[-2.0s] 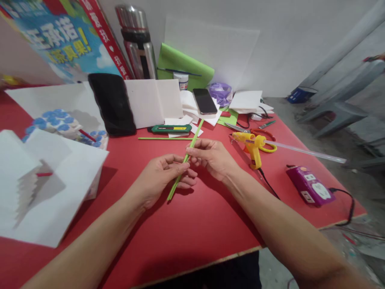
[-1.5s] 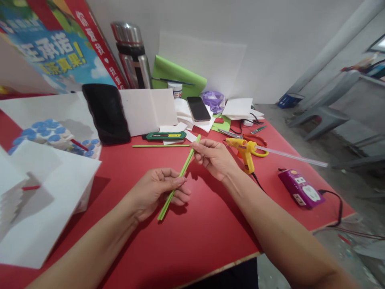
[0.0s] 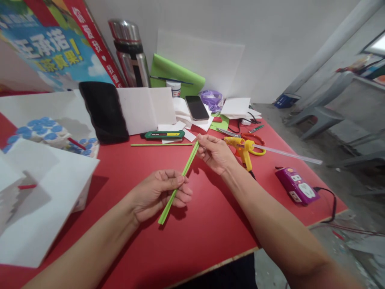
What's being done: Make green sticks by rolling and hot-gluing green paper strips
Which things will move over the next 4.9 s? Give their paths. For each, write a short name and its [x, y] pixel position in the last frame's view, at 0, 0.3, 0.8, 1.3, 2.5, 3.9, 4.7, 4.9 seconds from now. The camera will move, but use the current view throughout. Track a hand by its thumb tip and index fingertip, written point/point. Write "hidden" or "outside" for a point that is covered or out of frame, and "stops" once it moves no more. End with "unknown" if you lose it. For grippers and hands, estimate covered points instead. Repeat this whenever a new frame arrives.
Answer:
bundle of green rolled paper sticks: [181, 178] [181, 179] [181, 176] [179, 174] [178, 169] [177, 167] [189, 153] [189, 153]
left hand: [187, 181]/[185, 183] [187, 181]/[185, 183] [187, 179]/[186, 182] [184, 176]/[184, 178] [182, 173]/[183, 176] [182, 167]/[184, 174] [186, 172]/[184, 180] [186, 174]/[184, 179]
right hand: [196, 134]/[199, 142] [196, 136]/[198, 142] [188, 146]/[193, 149] [180, 155]/[185, 154] [176, 157]/[183, 160] [173, 159]/[184, 162] [186, 146]/[196, 151] [185, 147]/[197, 152]

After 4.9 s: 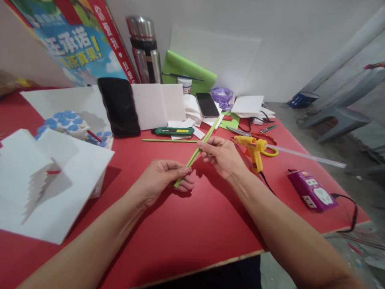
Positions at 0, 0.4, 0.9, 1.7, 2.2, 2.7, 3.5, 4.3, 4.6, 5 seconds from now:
bundle of green rolled paper sticks: [199, 149] [199, 148] [203, 146] [184, 163] [187, 163] [186, 166] [186, 160] [189, 162] [186, 163] [184, 159]
left hand: [196, 168]/[193, 174] [196, 169]/[192, 174] [194, 170]/[193, 176] [190, 167]/[186, 175] [193, 166]/[190, 179] [191, 167]/[191, 174] [185, 168]/[185, 178] [189, 167]/[198, 173] [189, 166]/[192, 173] [187, 162]/[188, 169]
right hand: [196, 142]/[207, 148] [197, 142]/[205, 147] [202, 137]/[210, 143] [183, 153]/[192, 158] [189, 147]/[197, 153] [189, 148]/[196, 152] [194, 141]/[195, 148] [200, 142]/[197, 144] [198, 142]/[194, 146] [195, 142]/[194, 147]

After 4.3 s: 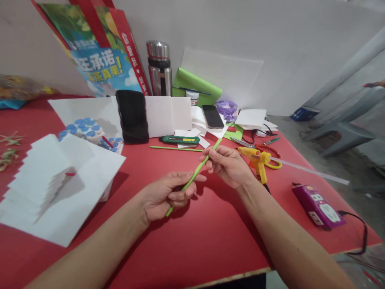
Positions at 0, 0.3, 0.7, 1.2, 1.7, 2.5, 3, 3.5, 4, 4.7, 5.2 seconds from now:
bundle of green rolled paper sticks: [197, 170] [194, 171] [192, 167] [191, 167] [194, 173] [186, 190] [206, 158] [198, 177] [196, 178] [195, 176] [195, 183]
left hand: [197, 175]/[205, 182] [197, 174]/[199, 181] [194, 171]/[195, 178] [190, 168]/[187, 186] [193, 174]/[195, 186] [197, 172]/[195, 183] [197, 178]/[195, 187] [203, 182]/[197, 190] [201, 183]/[199, 178] [196, 182]/[197, 173] [199, 183]/[199, 184]
right hand: [209, 152]/[205, 154] [206, 152]/[202, 155] [203, 152]/[201, 156] [201, 154]/[198, 155] [206, 151]/[203, 153] [191, 163]/[195, 169] [205, 152]/[211, 158] [203, 154]/[210, 160] [203, 153]/[207, 159] [202, 154]/[207, 161] [198, 158]/[203, 163]

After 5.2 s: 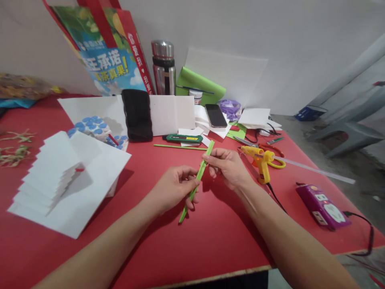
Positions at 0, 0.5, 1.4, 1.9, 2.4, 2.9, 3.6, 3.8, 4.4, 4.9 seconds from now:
bundle of green rolled paper sticks: [198, 180] [194, 189] [192, 191] [197, 194] [191, 194] [192, 193] [192, 189] [192, 186] [184, 183] [184, 180]
left hand: [202, 180]/[202, 181] [202, 173]/[203, 180] [203, 173]/[199, 182] [208, 177]/[206, 184] [205, 176]/[202, 185] [204, 175]/[201, 181] [201, 173]/[198, 177] [200, 173]/[197, 176] [192, 167]/[188, 168] [191, 163]/[188, 166]
right hand: [202, 156]/[207, 161] [196, 159]/[199, 164] [195, 160]/[198, 164] [202, 154]/[206, 161] [201, 153]/[203, 159] [198, 158]/[202, 161] [200, 158]/[202, 161] [203, 153]/[204, 161] [221, 187]/[234, 198] [247, 166]/[253, 172]

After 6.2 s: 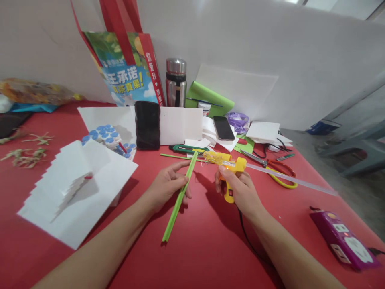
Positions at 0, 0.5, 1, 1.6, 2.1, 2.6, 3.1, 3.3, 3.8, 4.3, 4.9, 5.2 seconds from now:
yellow hot glue gun: [229, 167] [228, 167] [227, 169] [228, 168] [230, 167] [230, 167] [228, 170] [227, 171] [226, 173] [230, 170] [227, 175] [231, 171]
right hand: [219, 165]/[219, 185] [218, 165]/[217, 185] [216, 167]/[219, 188] [218, 166]/[220, 186] [219, 167]/[220, 187] [218, 166]/[220, 186] [217, 169]/[219, 188] [216, 171]/[220, 191] [214, 173]/[220, 195] [219, 168]/[224, 191] [215, 175]/[227, 204] [219, 170]/[227, 196]

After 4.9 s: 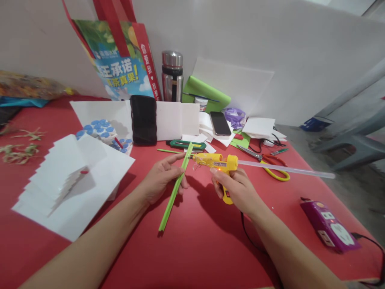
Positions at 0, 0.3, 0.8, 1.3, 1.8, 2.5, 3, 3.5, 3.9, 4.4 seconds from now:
right hand: [210, 168]/[222, 195] [215, 163]/[222, 188] [215, 162]/[216, 181] [211, 168]/[220, 190] [210, 170]/[219, 192] [212, 167]/[219, 188] [208, 174]/[222, 198] [211, 171]/[224, 195] stops

